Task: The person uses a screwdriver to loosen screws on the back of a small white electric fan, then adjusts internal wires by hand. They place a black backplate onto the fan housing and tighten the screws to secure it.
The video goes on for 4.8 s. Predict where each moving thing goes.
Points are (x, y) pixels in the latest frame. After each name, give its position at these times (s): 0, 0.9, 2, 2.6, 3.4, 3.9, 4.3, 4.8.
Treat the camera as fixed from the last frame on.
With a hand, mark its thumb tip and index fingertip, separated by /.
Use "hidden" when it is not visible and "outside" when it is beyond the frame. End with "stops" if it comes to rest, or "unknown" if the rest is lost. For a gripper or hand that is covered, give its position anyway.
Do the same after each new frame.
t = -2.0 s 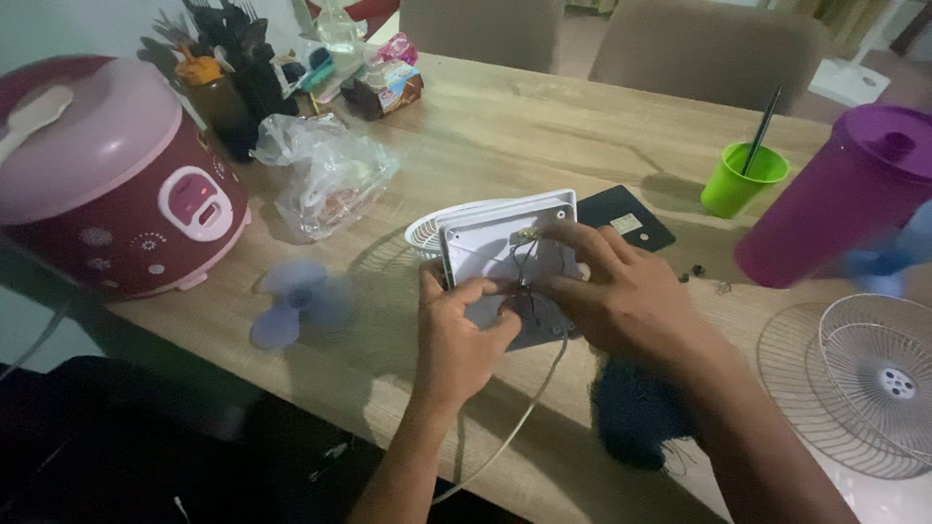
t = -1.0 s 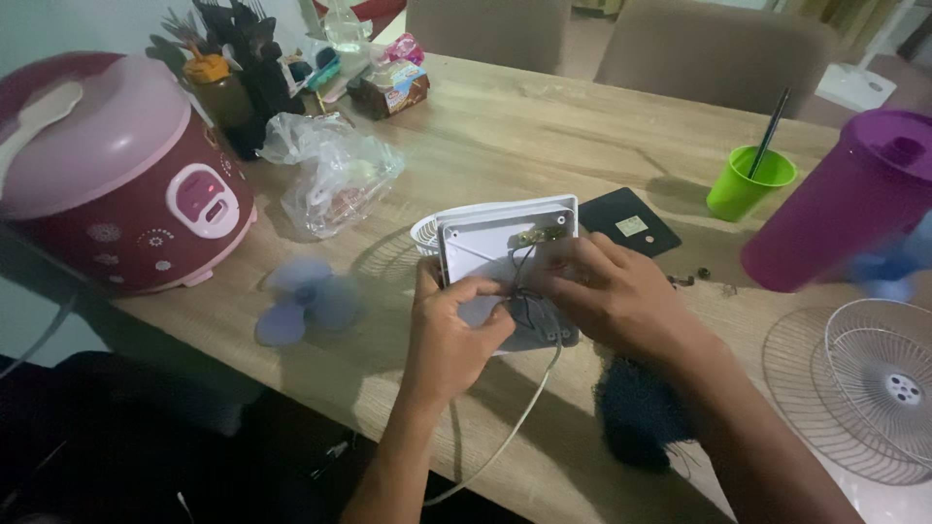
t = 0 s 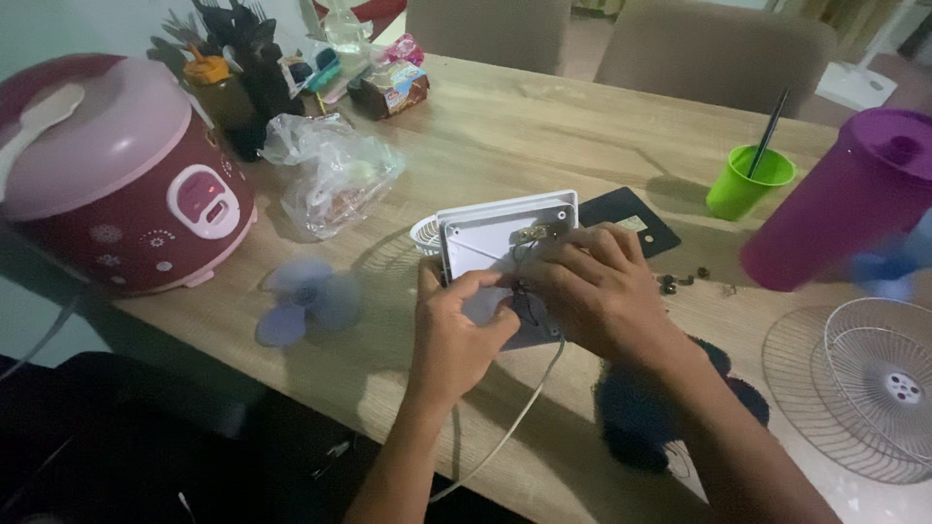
left hand: (506, 313)/(496, 283) (511, 308)/(501, 279) (515, 304)/(506, 284) (515, 299)/(507, 277) (516, 296)/(512, 266) (517, 296)/(513, 271) (517, 295)/(516, 271) (514, 297)/(507, 264)
right hand: (540, 292)/(530, 270) (542, 295)/(531, 276) (538, 305)/(547, 283) (528, 301)/(542, 279) (538, 293)/(551, 275) (544, 292)/(546, 280) (538, 292)/(541, 276) (525, 296)/(536, 280)

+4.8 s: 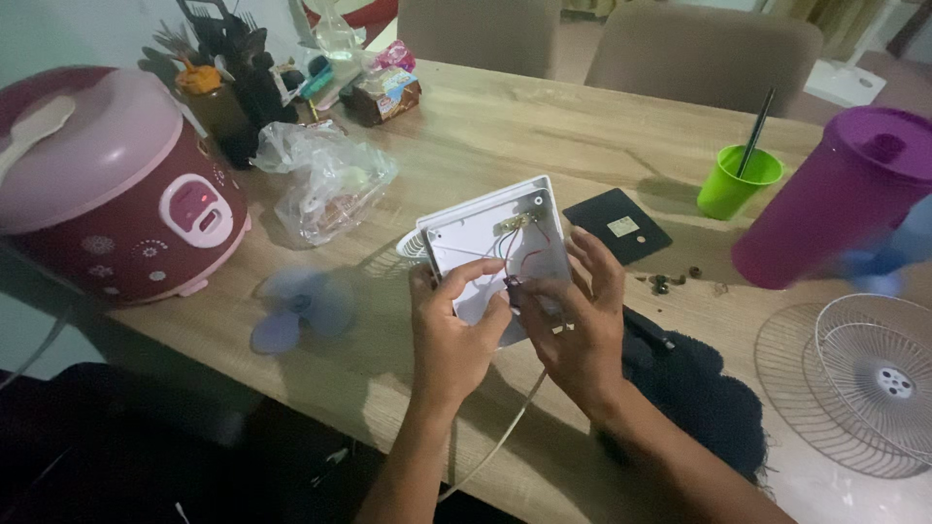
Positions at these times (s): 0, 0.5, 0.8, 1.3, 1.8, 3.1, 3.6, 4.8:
left hand: (504, 301)/(497, 269) (500, 302)/(492, 263) (504, 294)/(489, 258) (505, 305)/(482, 258) (513, 308)/(493, 265) (517, 313)/(495, 274) (521, 316)/(500, 279) (527, 330)/(510, 303)
right hand: (516, 301)/(527, 285) (513, 302)/(521, 293) (516, 310)/(516, 296) (531, 315)/(568, 257) (526, 309)/(557, 239) (526, 311)/(566, 239) (554, 331)/(548, 263) (597, 276)/(602, 247)

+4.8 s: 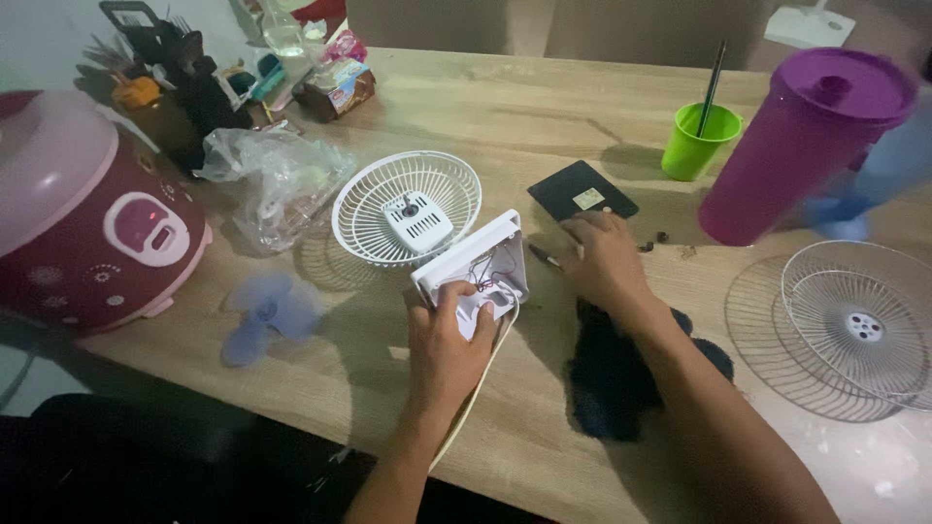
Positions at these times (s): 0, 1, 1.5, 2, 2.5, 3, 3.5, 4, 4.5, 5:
small white electric fan: (444, 250) (443, 253) (443, 253) (443, 253) (443, 253) (443, 253) (443, 250) (430, 245) (425, 242) (422, 237)
black backplate with sticker: (582, 195) (571, 201) (565, 204) (558, 196) (557, 211) (565, 210) (568, 220) (509, 243) (502, 218) (493, 213)
left hand: (492, 314)/(472, 289) (479, 334)/(456, 339) (568, 327)/(552, 281) (569, 328)/(555, 288) (541, 323)/(538, 302) (433, 320)/(428, 314) (429, 278)/(432, 275) (402, 238)/(415, 232) (379, 224)/(406, 225) (382, 211)/(409, 206)
right hand: (562, 253)/(564, 223) (557, 245)/(580, 227) (553, 249)/(608, 196) (554, 251)/(612, 174) (593, 196)/(601, 184) (614, 211)/(610, 203) (614, 223)/(600, 212) (566, 242)/(559, 235) (558, 223)/(552, 217) (544, 205)/(535, 206)

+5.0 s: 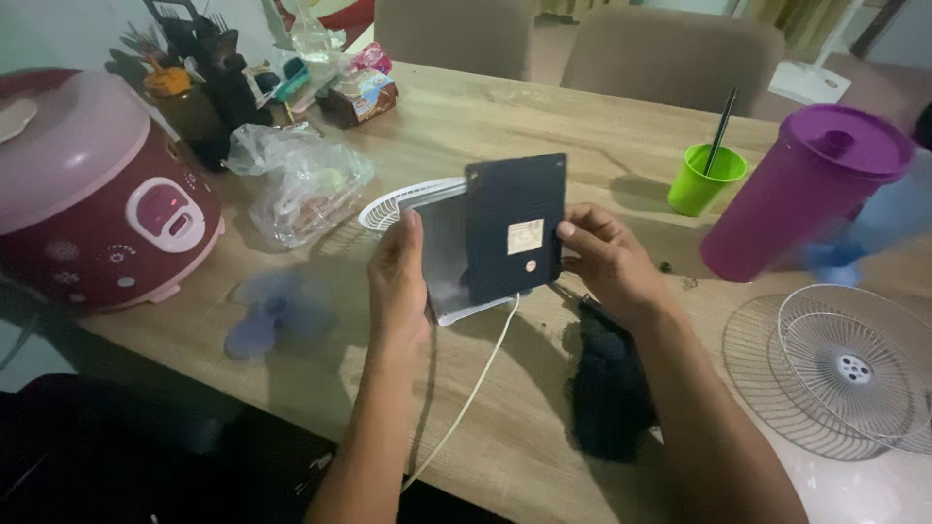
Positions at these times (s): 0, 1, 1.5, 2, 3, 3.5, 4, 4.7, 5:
small white electric fan: (441, 245) (443, 242) (458, 240) (425, 235) (441, 227) stops
black backplate with sticker: (515, 227) (517, 219) (566, 186) (487, 238) (463, 247) (462, 241) (453, 241) stops
left hand: (407, 216)/(431, 213) (399, 214)/(429, 216) (394, 211)/(424, 207) (393, 216)/(422, 207) (388, 214)/(421, 205) (384, 206)/(419, 196) (371, 205)/(408, 194) (415, 230)/(413, 199) (409, 224)/(411, 201)
right hand: (564, 223)/(555, 223) (569, 218)/(557, 219) (605, 201)/(597, 192) (546, 233)/(537, 231) (511, 252)/(517, 241) (503, 262)/(524, 225) (492, 264)/(514, 200) (496, 270)/(517, 200) (486, 276)/(514, 202)

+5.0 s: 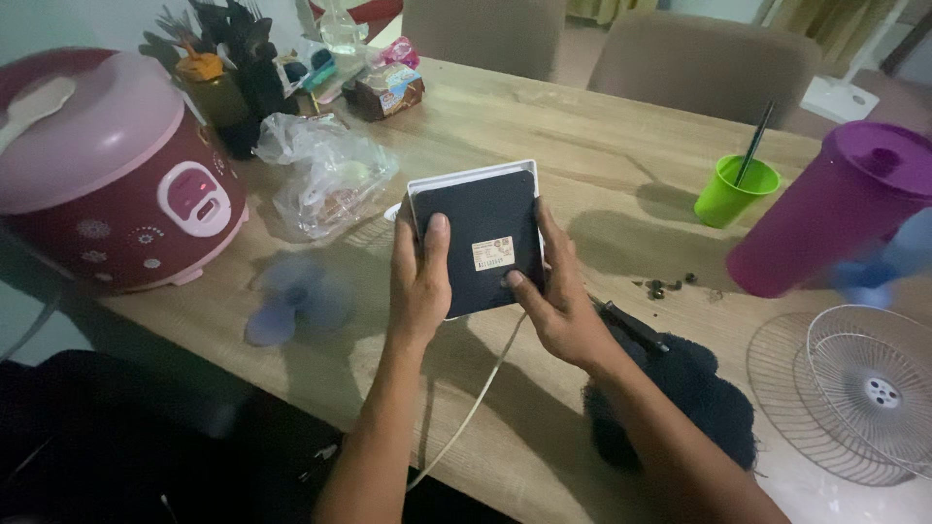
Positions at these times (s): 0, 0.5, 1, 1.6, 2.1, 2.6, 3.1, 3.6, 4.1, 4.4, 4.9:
left hand: (437, 221)/(438, 197) (439, 218)/(424, 179) (448, 210)/(423, 168) (452, 211)/(415, 160) (450, 214)/(407, 155) (449, 218)/(421, 163) (457, 222)/(436, 171) (472, 232)/(408, 166) (465, 229)/(423, 179) (465, 235)/(430, 191) (428, 217)/(405, 184)
right hand: (511, 276)/(543, 203) (529, 267)/(539, 207) (520, 303)/(537, 200) (520, 301)/(535, 205) (523, 300)/(535, 212) (532, 282)/(535, 214) (529, 279)/(536, 217) (538, 257)/(544, 208) (529, 257)/(546, 198) (525, 245)/(543, 183) (519, 233)/(527, 180)

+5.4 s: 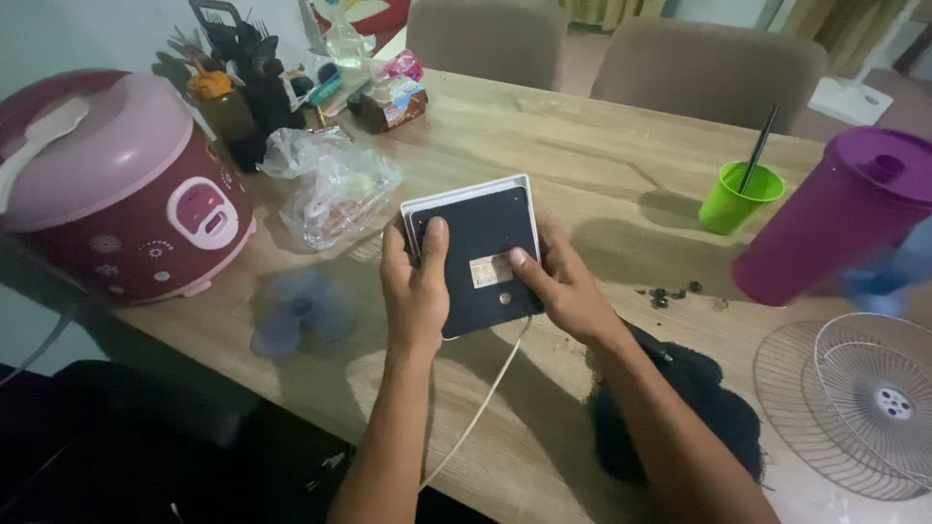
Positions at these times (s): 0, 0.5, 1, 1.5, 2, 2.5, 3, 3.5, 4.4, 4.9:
black backplate with sticker: (476, 261) (482, 253) (483, 252) (484, 248) (481, 252) (480, 252) (484, 253) (480, 252) (485, 260) (495, 263)
left hand: (436, 223)/(433, 212) (463, 273)/(459, 245) (470, 282)/(462, 252) (473, 300)/(464, 243) (474, 305)/(462, 242) (476, 299)/(459, 244) (486, 295)/(471, 252) (495, 295)/(460, 247) (481, 268)/(472, 252) (490, 262)/(478, 242)
right hand: (514, 253)/(522, 208) (524, 254)/(514, 225) (542, 281)/(525, 256) (537, 292)/(524, 257) (530, 299)/(524, 254) (540, 290)/(520, 264) (535, 295)/(521, 258) (538, 290)/(525, 260) (532, 285)/(523, 264) (550, 277)/(533, 258)

